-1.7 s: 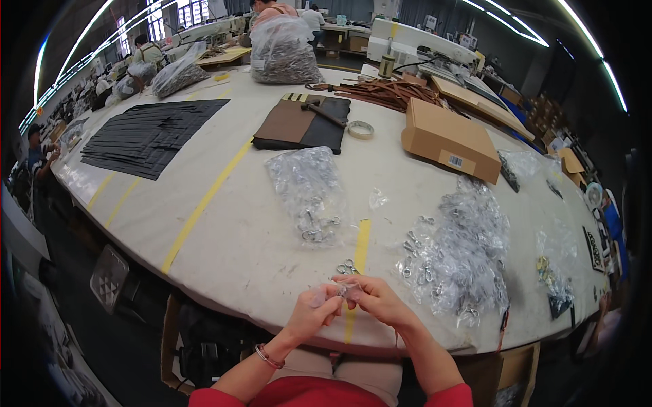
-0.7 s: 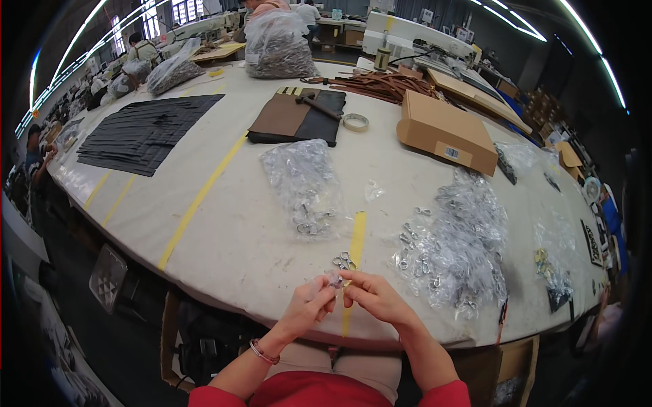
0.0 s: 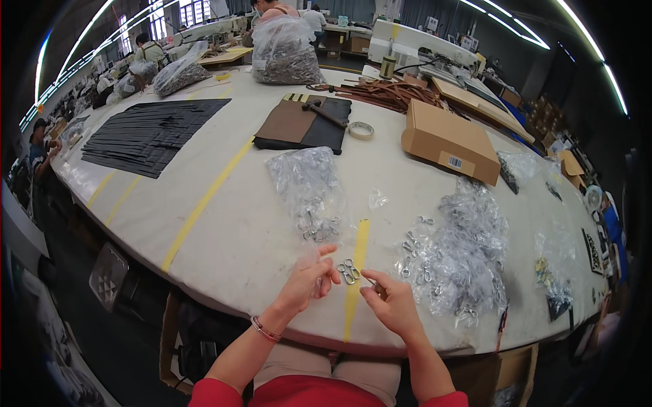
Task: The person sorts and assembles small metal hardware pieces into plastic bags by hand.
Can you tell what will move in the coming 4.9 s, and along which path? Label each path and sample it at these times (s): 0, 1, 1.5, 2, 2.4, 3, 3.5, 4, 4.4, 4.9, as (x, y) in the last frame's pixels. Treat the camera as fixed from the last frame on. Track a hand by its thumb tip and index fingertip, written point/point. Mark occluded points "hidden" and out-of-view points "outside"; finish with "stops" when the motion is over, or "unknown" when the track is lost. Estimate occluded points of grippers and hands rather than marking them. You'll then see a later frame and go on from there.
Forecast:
awl with yellowish handle and red cord: (378, 289) (370, 281) (383, 290) (373, 312) (367, 323) (362, 313) (372, 297) (363, 282) (356, 282) (371, 286)
silver snap hook: (320, 284) (309, 290) (304, 293) (338, 299) (336, 308) (335, 296) (338, 282) (337, 289) (333, 285) (331, 288)
small clear plastic bag: (314, 267) (329, 289) (308, 280) (315, 282) (314, 286) (321, 289) (320, 281) (323, 290) (326, 288) (332, 282)
left hand: (327, 257)/(336, 254) (344, 301)/(336, 304) (310, 269)/(310, 278) (317, 273)/(318, 279) (311, 272)/(317, 279) (315, 276)/(325, 281) (327, 285)/(333, 284) (331, 286)/(338, 289) (333, 286)/(340, 284) (332, 295)/(334, 292)
right hand: (363, 291)/(366, 268) (353, 291)/(351, 285) (370, 296)/(369, 289) (348, 310)/(353, 307) (346, 318)/(348, 314) (342, 303)/(346, 300) (347, 290)/(358, 289) (343, 284)/(341, 282) (342, 278)/(340, 277) (364, 269)/(344, 265)

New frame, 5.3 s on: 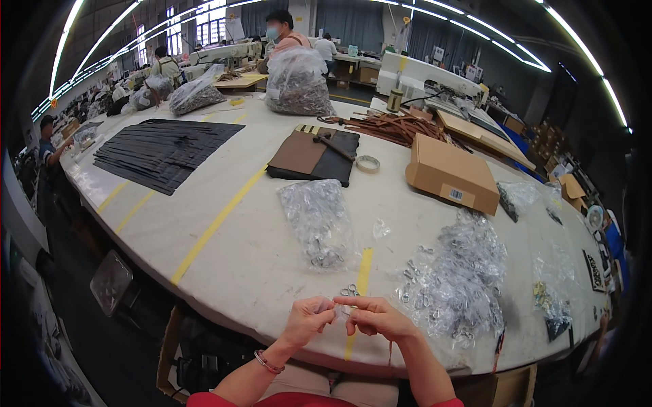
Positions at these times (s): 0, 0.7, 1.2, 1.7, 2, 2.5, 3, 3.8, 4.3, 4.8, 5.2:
awl with yellowish handle and red cord: hidden hidden hidden hidden hidden hidden hidden (380, 296) (387, 302) (373, 284) (383, 287)
silver snap hook: (332, 308) (338, 295) (336, 292) (334, 291) (330, 300) (336, 296) (334, 300) hidden hidden hidden hidden
small clear plastic bag: (334, 307) (342, 294) (336, 292) (332, 292) (333, 294) (333, 296) (336, 297) hidden hidden hidden hidden
left hand: (338, 311)/(339, 312) (336, 301)/(340, 297) (335, 295)/(338, 298) (333, 296)/(338, 292) (327, 295)/(340, 295) (331, 303)/(336, 298) (327, 301)/(339, 302) (339, 279)/(342, 272) (348, 259)/(349, 251) (367, 294)/(369, 279) (365, 291)/(373, 291)
right hand: (354, 310)/(338, 302) (354, 296)/(344, 282) (346, 295)/(341, 280) (342, 293)/(333, 283) (348, 292)/(342, 278) (346, 301)/(336, 290) (347, 300)/(342, 287) (369, 297)/(367, 290) (377, 294)/(372, 284) (364, 285)/(364, 289) (370, 286)/(371, 293)

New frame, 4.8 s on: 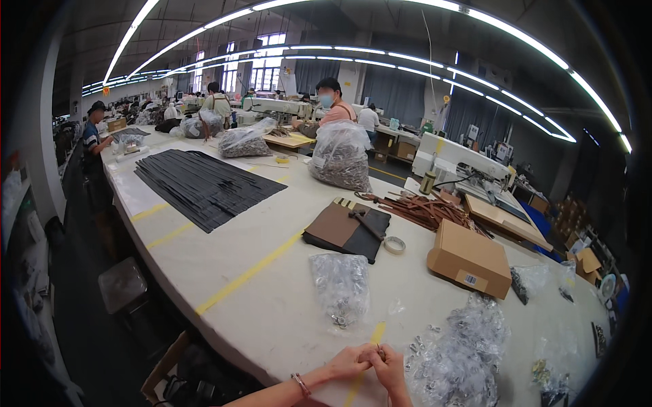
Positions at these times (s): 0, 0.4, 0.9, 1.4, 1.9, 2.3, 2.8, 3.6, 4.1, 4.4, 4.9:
awl with yellowish handle and red cord: (381, 352) (390, 356) (393, 351) (394, 351) (380, 358) (390, 353) (392, 359) (367, 351) (381, 359) (394, 384) (387, 385)
silver snap hook: (361, 360) (361, 360) (361, 360) (361, 360) (361, 360) (361, 360) (361, 360) (361, 360) (364, 369) stops
small clear plastic bag: hidden hidden (370, 356) (373, 362) (361, 364) (369, 362) (371, 362) (314, 351) (336, 350) (338, 357) (348, 359)
left hand: (373, 360)/(378, 347) (373, 357)/(379, 358) (370, 354)/(374, 352) (369, 356)/(372, 357) (367, 347)/(371, 348) (373, 351)/(372, 353) (374, 354)/(372, 358) (313, 346)/(317, 348) (339, 348)/(341, 350) (347, 354)/(346, 358) (355, 357)/(355, 359)
right hand: (373, 352)/(372, 355) (377, 354)/(377, 360) (377, 350)/(380, 355) (382, 349)/(381, 354) (369, 358)/(367, 355) (376, 353)/(376, 352) (379, 355)/(380, 353) (364, 358)/(365, 352) (381, 366)/(381, 361) (374, 383)/(379, 378) (372, 381)/(376, 378)

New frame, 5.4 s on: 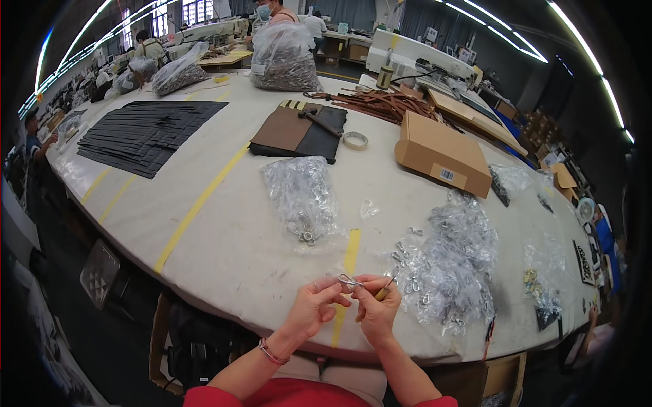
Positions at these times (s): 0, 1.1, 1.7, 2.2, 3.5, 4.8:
awl with yellowish handle and red cord: (383, 292) hidden hidden hidden (352, 266) (364, 298)
silver snap hook: (349, 281) (335, 292) (338, 286) (343, 291) hidden hidden
small clear plastic bag: hidden hidden hidden hidden (298, 276) (314, 272)
left hand: (338, 285)/(344, 282) (336, 292)/(339, 293) (337, 290)/(335, 297) (341, 297)/(342, 298) (304, 278)/(308, 282) (317, 275)/(322, 273)
right hand: (357, 288)/(364, 289) (345, 296)/(333, 282) (357, 291)/(349, 269) (354, 299)/(343, 283) (336, 279)/(338, 272) (342, 291)/(353, 285)

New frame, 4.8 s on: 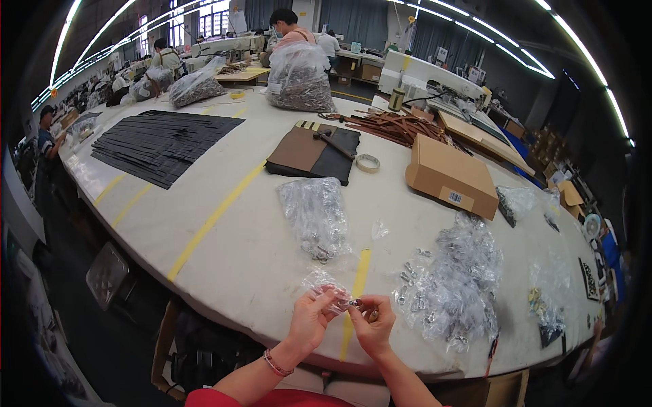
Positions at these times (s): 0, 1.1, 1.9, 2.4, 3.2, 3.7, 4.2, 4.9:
awl with yellowish handle and red cord: (372, 314) (361, 305) hidden hidden hidden (363, 258) (354, 258) (350, 261)
small clear plastic bag: (325, 288) (323, 296) (339, 305) (337, 305) (341, 301) hidden hidden hidden
left hand: (328, 291)/(333, 289) (329, 305)/(337, 298) (335, 310)/(338, 314) (337, 310)/(340, 308) (335, 303)/(337, 308) (327, 272)/(328, 267) (334, 255)/(335, 244) (317, 251)/(316, 245)
right hand: (351, 307)/(362, 301) (346, 305)/(344, 301) (363, 296)/(344, 289) (347, 310)/(336, 295) (351, 305)/(348, 290) (350, 266)/(364, 255) (351, 259)/(354, 262) (348, 260)/(352, 264)

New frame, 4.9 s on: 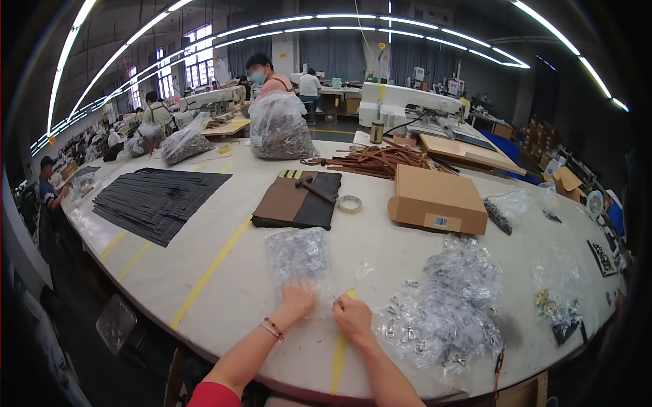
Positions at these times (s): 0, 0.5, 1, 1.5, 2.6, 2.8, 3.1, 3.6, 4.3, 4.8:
awl with yellowish handle and red cord: (338, 302) (337, 304) (352, 297) (354, 303) (384, 300) (431, 325) (431, 331) (411, 322) (388, 314) (370, 332)
silver snap hook: hidden hidden hidden hidden hidden hidden hidden (376, 322) (352, 344) (352, 344)
small clear plastic bag: hidden hidden hidden hidden hidden hidden hidden hidden (353, 327) (322, 325)
left hand: (308, 295)/(307, 290) (326, 286)/(326, 278) (334, 293)/(332, 289) (342, 309)/(341, 310) (357, 329)/(360, 326) (364, 328)/(367, 326) (393, 309)/(397, 297) (364, 337)/(371, 320) (353, 326)/(349, 313) (321, 324)/(324, 323)
right hand: (336, 302)/(341, 305) (336, 307)/(340, 308) (344, 297)/(346, 290) (344, 299)/(340, 300) (370, 297)/(363, 298) (423, 312)/(414, 313) (427, 320)/(420, 321) (399, 317)/(402, 314) (367, 317)/(371, 316) (353, 339)/(360, 330)

